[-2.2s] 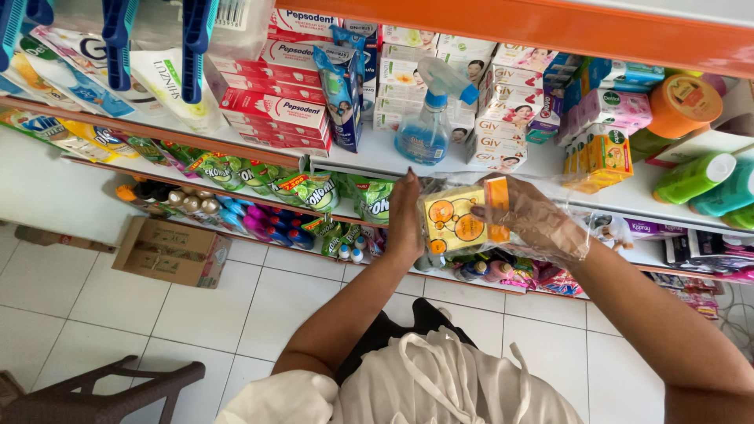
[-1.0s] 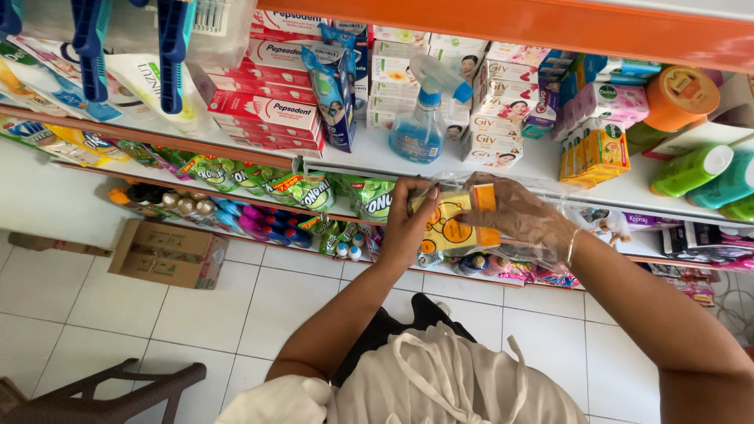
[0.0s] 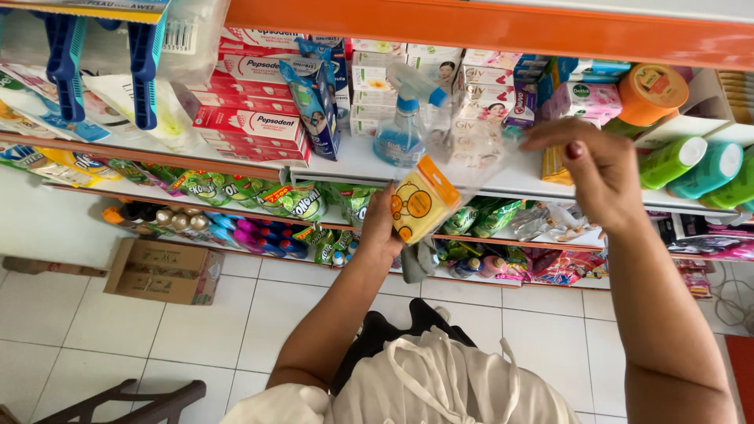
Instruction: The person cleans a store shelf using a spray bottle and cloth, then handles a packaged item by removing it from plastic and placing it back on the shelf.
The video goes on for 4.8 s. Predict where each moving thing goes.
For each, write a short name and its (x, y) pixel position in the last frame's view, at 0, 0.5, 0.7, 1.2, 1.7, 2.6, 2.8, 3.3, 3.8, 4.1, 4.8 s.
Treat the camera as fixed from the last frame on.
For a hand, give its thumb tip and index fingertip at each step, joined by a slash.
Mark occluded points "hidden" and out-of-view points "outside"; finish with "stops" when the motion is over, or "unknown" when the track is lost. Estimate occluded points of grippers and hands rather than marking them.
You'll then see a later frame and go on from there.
yellow and orange packets: (422, 200) (432, 199) (452, 214) (468, 238) (460, 247) (475, 247) (458, 224) (471, 224) (473, 250) (489, 260) (452, 259)
clear plastic bag: (454, 168) (456, 162) (477, 183) (489, 200) (478, 207) (490, 206) (462, 189) (472, 188) (483, 216) (508, 228) (496, 226)
grey-green cloth: (415, 260) (426, 255) (415, 259) (415, 219) (425, 243) (447, 292) (443, 281) hidden hidden hidden (472, 301)
left hand: (391, 184)/(400, 185) (391, 198)/(396, 201) (402, 212)/(403, 215) (421, 223)/(434, 222) (428, 224)/(440, 225) (475, 258)/(476, 244) (465, 236)/(466, 227) (469, 245)/(473, 225) (478, 275)/(483, 246) (484, 285)/(495, 256) (442, 264)/(467, 254)
right hand: (567, 140)/(541, 148) (444, 223)/(450, 202) (462, 219)/(459, 211) (490, 224)/(477, 222) (515, 224)/(491, 228) (535, 213)/(514, 227) (527, 217)/(544, 207) (484, 232)/(486, 212) (505, 246)/(497, 228) (542, 222)/(534, 220) (561, 201)/(558, 213)

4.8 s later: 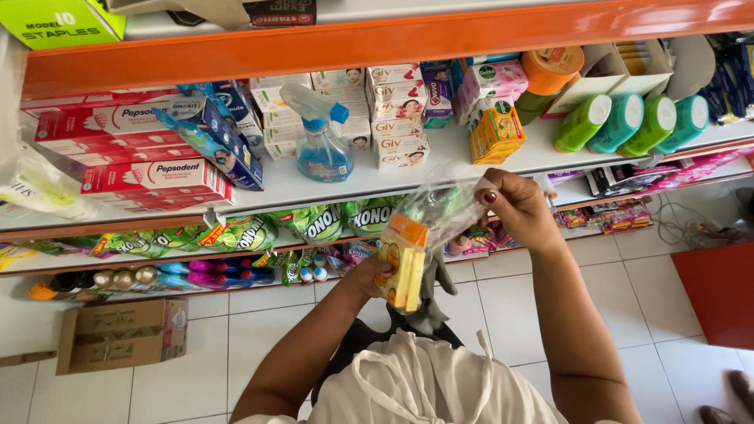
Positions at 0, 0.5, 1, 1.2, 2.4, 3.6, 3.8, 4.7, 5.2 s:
yellow and orange packets: (403, 263) (376, 268) (370, 275) (367, 275) hidden (395, 235) (402, 235) (407, 250) (402, 253)
clear plastic bag: (435, 224) (408, 221) (408, 227) (402, 228) (372, 237) (399, 194) (406, 194) (412, 216) (407, 217)
grey-green cloth: (430, 300) (413, 285) (407, 297) (403, 296) hidden (346, 224) (351, 223) (356, 229) (356, 219)
left hand: (393, 270)/(417, 254) (398, 246)/(423, 226) (397, 250)/(419, 229) (394, 252)/(416, 230) unknown
right hand: (486, 192)/(486, 203) (491, 180)/(485, 157) (470, 203)/(469, 200) (467, 201)/(464, 198) (442, 206)/(443, 205) (416, 236)/(410, 226) (419, 237)/(414, 221) (432, 229)/(416, 233) (431, 218)/(425, 238)

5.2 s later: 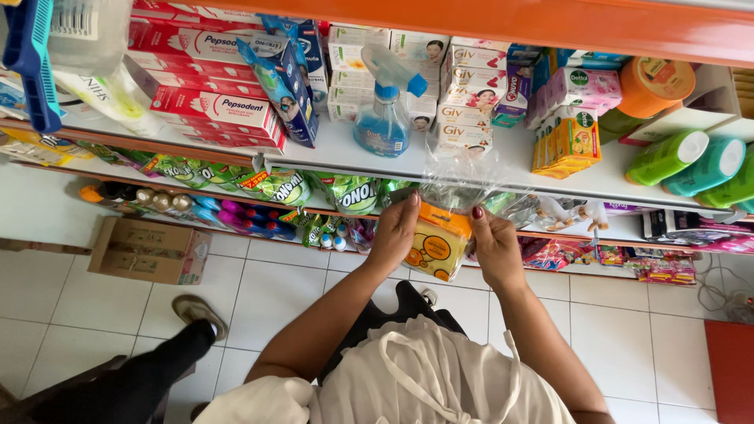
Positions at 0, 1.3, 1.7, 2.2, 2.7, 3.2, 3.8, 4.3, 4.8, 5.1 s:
yellow and orange packets: (438, 241) (406, 248) (418, 255) (451, 227) (448, 235) (477, 237) (493, 230) (494, 238) (484, 240) (488, 240)
clear plastic bag: (452, 206) (396, 220) (411, 225) (441, 209) (436, 216) (466, 211) (484, 203) (483, 213) (462, 226) (468, 216)
left hand: (415, 198)/(415, 225) (414, 215)/(442, 205) (400, 215)/(421, 201) (397, 233)/(395, 221) (444, 247)/(411, 231) (456, 245)/(430, 235) (477, 233)/(467, 250) (480, 243)/(455, 227) (459, 232)/(462, 234) (481, 236)/(477, 224)
right hand: (477, 213)/(465, 232) (408, 255)/(445, 213) (421, 257)/(418, 237) (453, 232)/(448, 209) (451, 239)/(448, 212) (499, 230)/(501, 199) (518, 215)/(520, 216) (516, 216)/(517, 220) (512, 248)/(517, 233) (514, 247)/(511, 214)

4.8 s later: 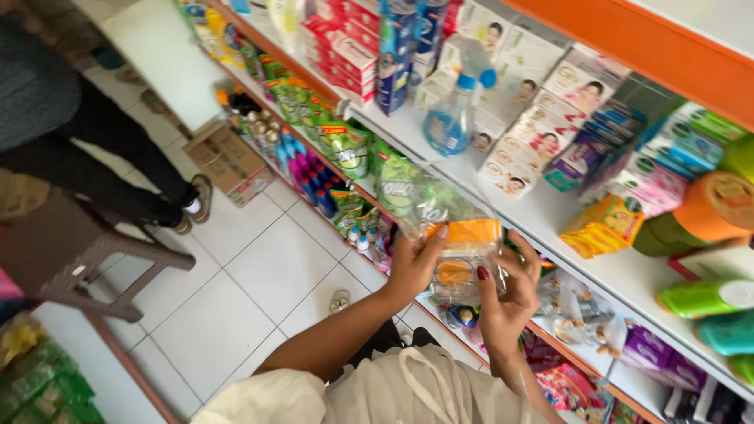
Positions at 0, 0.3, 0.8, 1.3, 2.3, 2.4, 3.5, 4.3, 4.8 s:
yellow and orange packets: (463, 251) (467, 256) (465, 260) (471, 277) (492, 281) (506, 280) (532, 284) (517, 286) (506, 274)
clear plastic bag: (451, 228) (463, 226) (462, 228) (477, 248) (498, 260) (524, 254) (556, 266) (539, 272) (521, 262)
left hand: (446, 234)/(450, 241) (462, 245)/(466, 238) (466, 247)/(471, 239) (475, 306)/(485, 258) (487, 288)/(476, 235) (485, 283)/(465, 249) (527, 262)/(530, 239) (519, 286)/(527, 278) (510, 273)/(520, 261)
right hand: (482, 270)/(493, 256) (488, 279)/(500, 246) (471, 290)/(479, 254) (472, 307)/(468, 262) (510, 287)/(515, 277) (526, 287)/(533, 279) (547, 280)/(559, 275) (538, 278)/(544, 277) (566, 290)/(570, 264)

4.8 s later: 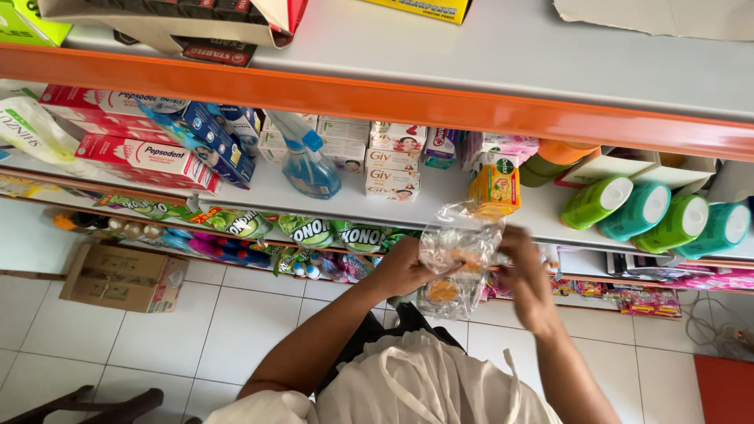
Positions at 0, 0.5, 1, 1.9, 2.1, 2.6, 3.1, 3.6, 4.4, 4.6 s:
yellow and orange packets: (450, 278) (439, 269) (443, 269) (449, 267) (457, 267) (472, 271) (475, 276) (478, 275) (479, 273) (458, 259)
clear plastic bag: (456, 259) (455, 242) (452, 251) (467, 280) (477, 282) (493, 263) (489, 256) (489, 269) (491, 268) (469, 246)
left hand: (453, 272)/(455, 254) (445, 260)/(435, 257) (446, 259)/(446, 251) (436, 255)/(466, 246) (440, 274)/(469, 255) (453, 276)/(470, 245) (465, 250)/(476, 233) (461, 255)/(468, 259) (467, 288)/(476, 253) (451, 268)/(446, 238)
right hand: (505, 270)/(496, 244) (448, 245)/(470, 213) (489, 233)/(535, 185) (462, 267)/(469, 227) (472, 262)/(469, 225) (486, 266)/(491, 240) (490, 254)/(493, 241) (500, 259)/(497, 237) (507, 248)/(488, 238) (522, 274)/(503, 246)

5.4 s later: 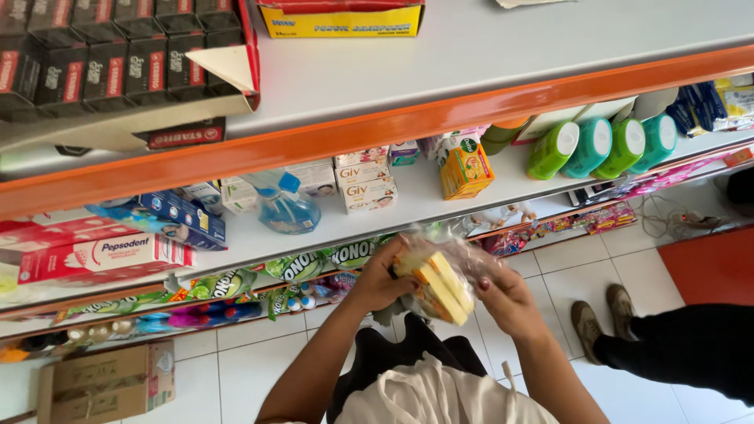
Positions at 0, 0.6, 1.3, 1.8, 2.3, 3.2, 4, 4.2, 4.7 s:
yellow and orange packets: (436, 284) (433, 347) outside outside outside outside outside outside outside
clear plastic bag: (445, 269) (439, 332) outside outside outside outside outside outside outside
grey-green cloth: (390, 310) (372, 361) outside outside outside outside outside outside outside
left hand: (419, 286)/(424, 245) (423, 349)/(426, 315) outside outside outside outside outside outside outside
right hand: (481, 282)/(464, 251) (469, 328)/(461, 303) (438, 423)/outside outside outside outside outside outside outside

